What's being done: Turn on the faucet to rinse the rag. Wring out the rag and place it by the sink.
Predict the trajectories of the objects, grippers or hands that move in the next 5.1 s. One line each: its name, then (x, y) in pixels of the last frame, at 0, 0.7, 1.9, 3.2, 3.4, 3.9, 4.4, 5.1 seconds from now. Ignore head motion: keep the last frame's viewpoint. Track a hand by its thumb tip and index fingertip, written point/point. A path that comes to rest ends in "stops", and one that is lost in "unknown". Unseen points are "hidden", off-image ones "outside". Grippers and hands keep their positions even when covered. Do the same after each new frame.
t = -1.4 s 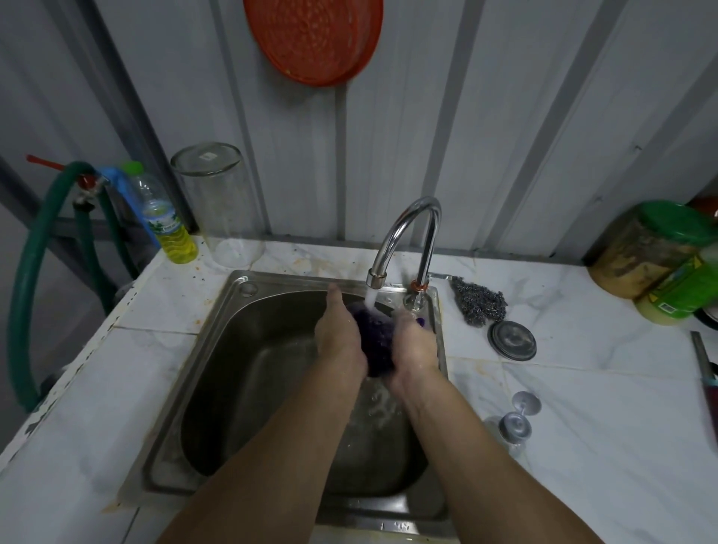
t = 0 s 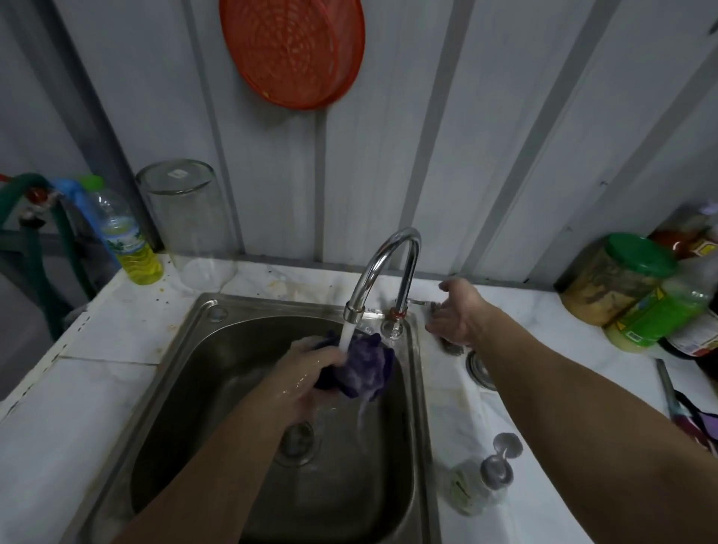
purple rag: (359, 365) (334, 371) (341, 353) (356, 370) (346, 381) (346, 401) (351, 378) (333, 417)
chrome faucet lever: (420, 303) (413, 299) hidden hidden hidden hidden hidden (395, 328)
left hand: (347, 365)/(350, 345) (328, 368)/(336, 354) (334, 350)/(327, 347) (361, 409)/(335, 368) (351, 410)/(350, 410) (371, 437)/(356, 432) (351, 401)/(343, 388) (292, 330)/(318, 360)
right hand: (436, 289)/(435, 310) (429, 267)/(430, 279) (385, 324)/(372, 328) (334, 336)/(340, 339) (349, 337)/(341, 343) (334, 349)/(330, 344) (349, 341)/(341, 341) (371, 381)/(356, 379)

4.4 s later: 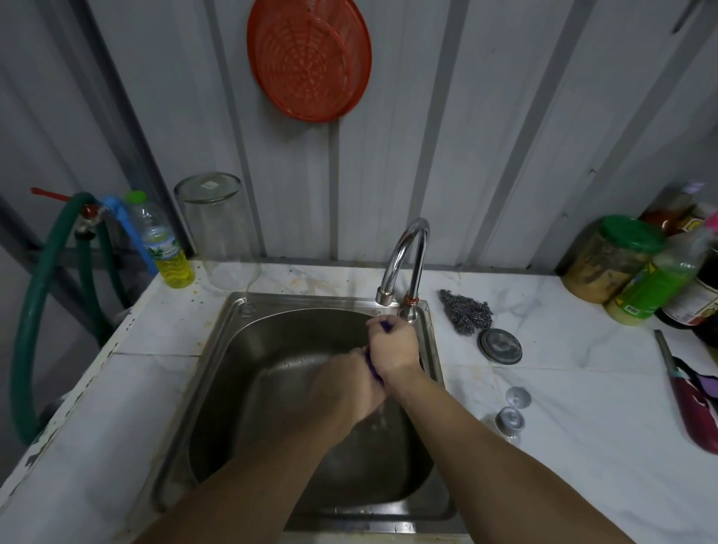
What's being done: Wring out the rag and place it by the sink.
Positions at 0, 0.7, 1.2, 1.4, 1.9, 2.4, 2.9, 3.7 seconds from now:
purple rag: (376, 353) (363, 386) (367, 372) (361, 369) (355, 364) (348, 384) (370, 448) (449, 529)
left hand: (377, 373)/(369, 364) (322, 313)/(347, 338) (346, 347)/(367, 332) (361, 318)/(362, 313) (352, 327)/(361, 332) (336, 345)/(345, 333) (358, 404)/(363, 384) (430, 489)/(416, 466)
right hand: (372, 322)/(365, 321) (393, 355)/(380, 354) (393, 363)/(389, 347) (376, 380)/(363, 355) (365, 334)/(357, 326) (368, 342)/(358, 355) (380, 412)/(379, 392) (477, 523)/(473, 524)

